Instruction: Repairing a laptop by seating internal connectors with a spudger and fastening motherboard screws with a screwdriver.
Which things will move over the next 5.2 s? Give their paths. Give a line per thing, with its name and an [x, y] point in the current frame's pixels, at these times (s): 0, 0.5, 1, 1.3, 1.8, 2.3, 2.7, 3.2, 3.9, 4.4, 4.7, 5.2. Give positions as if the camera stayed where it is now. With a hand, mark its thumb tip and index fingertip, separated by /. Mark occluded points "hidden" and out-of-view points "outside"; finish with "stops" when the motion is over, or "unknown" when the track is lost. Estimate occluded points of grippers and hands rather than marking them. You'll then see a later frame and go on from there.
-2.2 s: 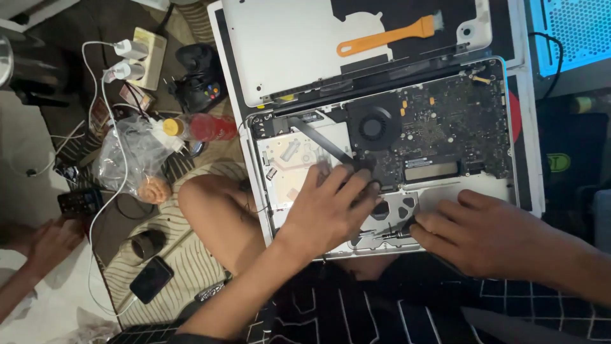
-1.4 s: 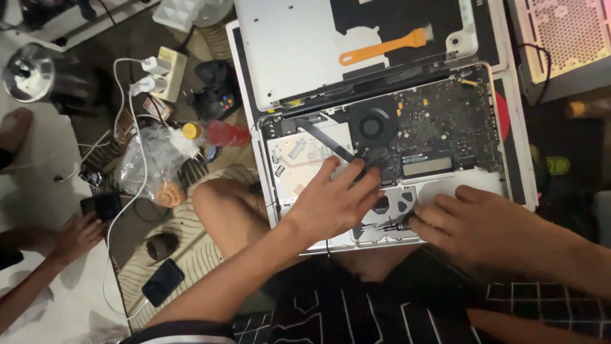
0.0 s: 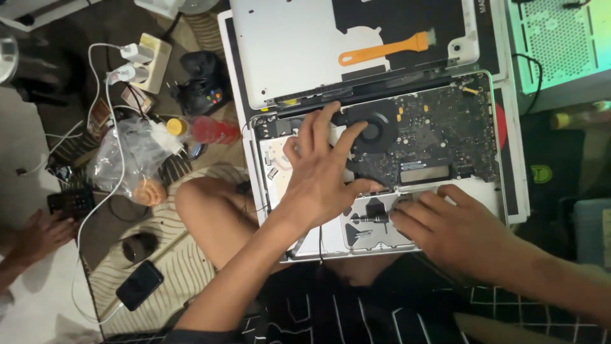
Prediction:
black and silver screwdriver: [390, 218] [381, 219] [384, 193] stops
left hand: [376, 186]/[361, 127] [362, 186]/[368, 179] [372, 212]/[375, 192] [373, 212]/[376, 185] [378, 210]/[381, 191] [377, 205]/[378, 191] [375, 197]/[376, 187] stops
right hand: [418, 238]/[395, 210] [398, 223]/[388, 190] [396, 219]/[390, 187] [397, 217]/[391, 189] [404, 217]/[390, 189] [399, 219]/[388, 185] [395, 215]/[389, 188] [397, 216]/[390, 187] [397, 217]/[389, 186] [399, 223]/[390, 192] [398, 220]/[391, 190] [393, 224]/[393, 191]

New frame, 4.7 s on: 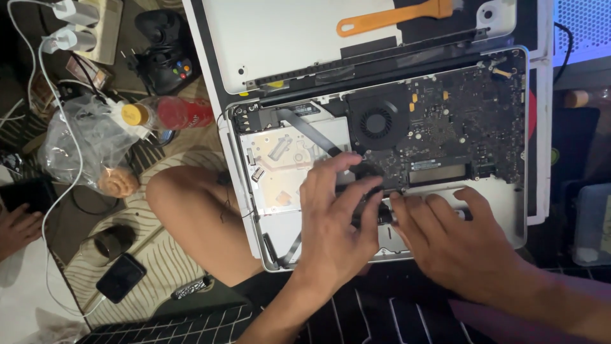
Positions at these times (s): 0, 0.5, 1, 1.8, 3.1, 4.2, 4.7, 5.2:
left hand: [378, 200]/[381, 186] [379, 201]/[380, 183] [376, 202]/[384, 188] [379, 201]/[384, 190] [380, 198]/[384, 190] [380, 198]/[385, 190] [384, 214]/[386, 205] outside
right hand: [404, 221]/[397, 187] [397, 224]/[398, 187] [399, 226]/[400, 193] [397, 228]/[394, 191] [405, 223]/[402, 190] [404, 221]/[402, 184] [462, 206]/[463, 175] [518, 236]/[539, 226]

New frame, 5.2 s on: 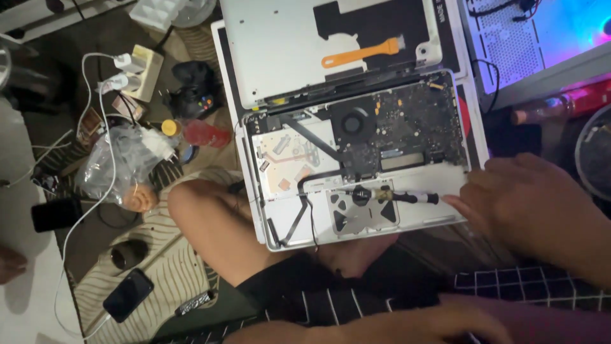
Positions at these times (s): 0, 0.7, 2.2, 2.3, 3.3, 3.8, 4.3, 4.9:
orange-handled cleaning brush: [364, 54] [364, 54] [364, 54] [364, 54] [364, 54] [364, 54] [348, 51] [451, 144]
left hand: outside/[486, 339] [357, 169]/[387, 124] [347, 165]/[402, 122] [365, 172]/[404, 129] [333, 197]/[358, 126] [421, 253]/[392, 224] [305, 131]/[298, 123] [345, 136]/[342, 123]
right hand: [457, 208]/[472, 200] outside/[434, 209] [397, 338]/[390, 230] [390, 335]/[396, 227] outside/[368, 238] [446, 86]/[435, 53] [382, 51]/[375, 44] [448, 156]/[445, 137]

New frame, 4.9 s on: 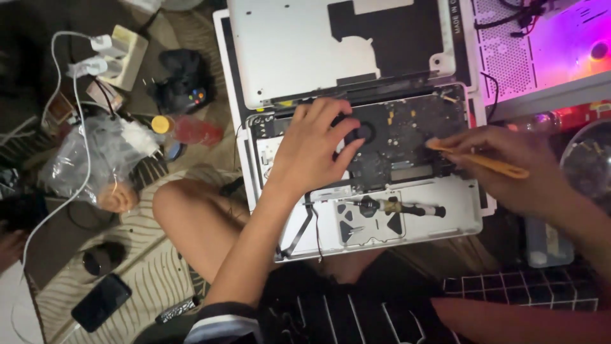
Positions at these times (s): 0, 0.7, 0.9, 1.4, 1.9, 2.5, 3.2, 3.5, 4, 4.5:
orange-handled cleaning brush: [475, 159] [524, 178] [513, 184] [493, 170] [494, 155] [489, 164] [504, 158] [510, 149] [503, 125] [491, 103]
left hand: [358, 141]/[355, 127] [397, 84]/[383, 65] [408, 81]/[399, 74] [396, 97]/[400, 88] [397, 93]/[404, 77] [397, 89]/[403, 81] [398, 87]/[402, 82] stops
right hand: [457, 167]/[456, 149] [496, 193]/[505, 183] [489, 201]/[488, 191] [493, 191]/[469, 170] [487, 186]/[470, 162] [480, 189]/[461, 168] [496, 182]/[466, 165] [503, 179]/[483, 166] [499, 151]/[482, 140] [488, 128]/[474, 114]

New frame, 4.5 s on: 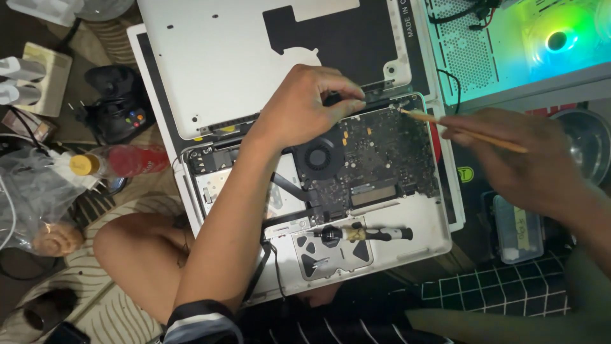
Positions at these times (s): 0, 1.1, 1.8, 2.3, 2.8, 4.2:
orange-handled cleaning brush: [463, 131] [399, 150] [406, 173] [412, 164] [436, 150] [464, 183]
right hand: [462, 144]/[446, 128] [396, 160]/[377, 143] [412, 187]/[383, 172] [412, 180]/[392, 162] [438, 158]/[417, 148] [453, 195]/[426, 180]

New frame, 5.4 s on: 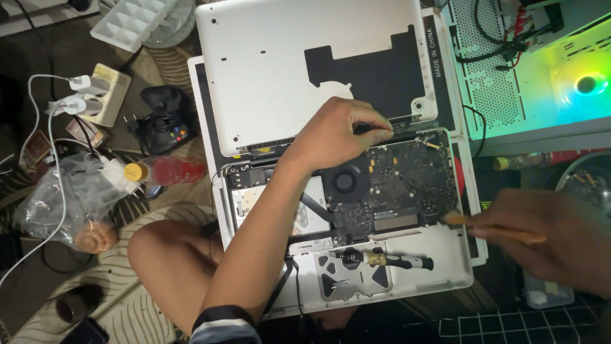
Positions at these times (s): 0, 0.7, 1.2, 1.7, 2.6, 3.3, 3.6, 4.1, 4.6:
orange-handled cleaning brush: [494, 229] [494, 207] [489, 190] [454, 191] [421, 210] [434, 210] [442, 214] [448, 205] [409, 155]
right hand: [490, 239]/[483, 233] [483, 219]/[469, 205] [478, 199]/[452, 182] [453, 197]/[428, 175] [425, 231]/[396, 203] [434, 227]/[409, 206] [436, 226]/[415, 210] [440, 217]/[415, 206] [393, 158]/[392, 160]

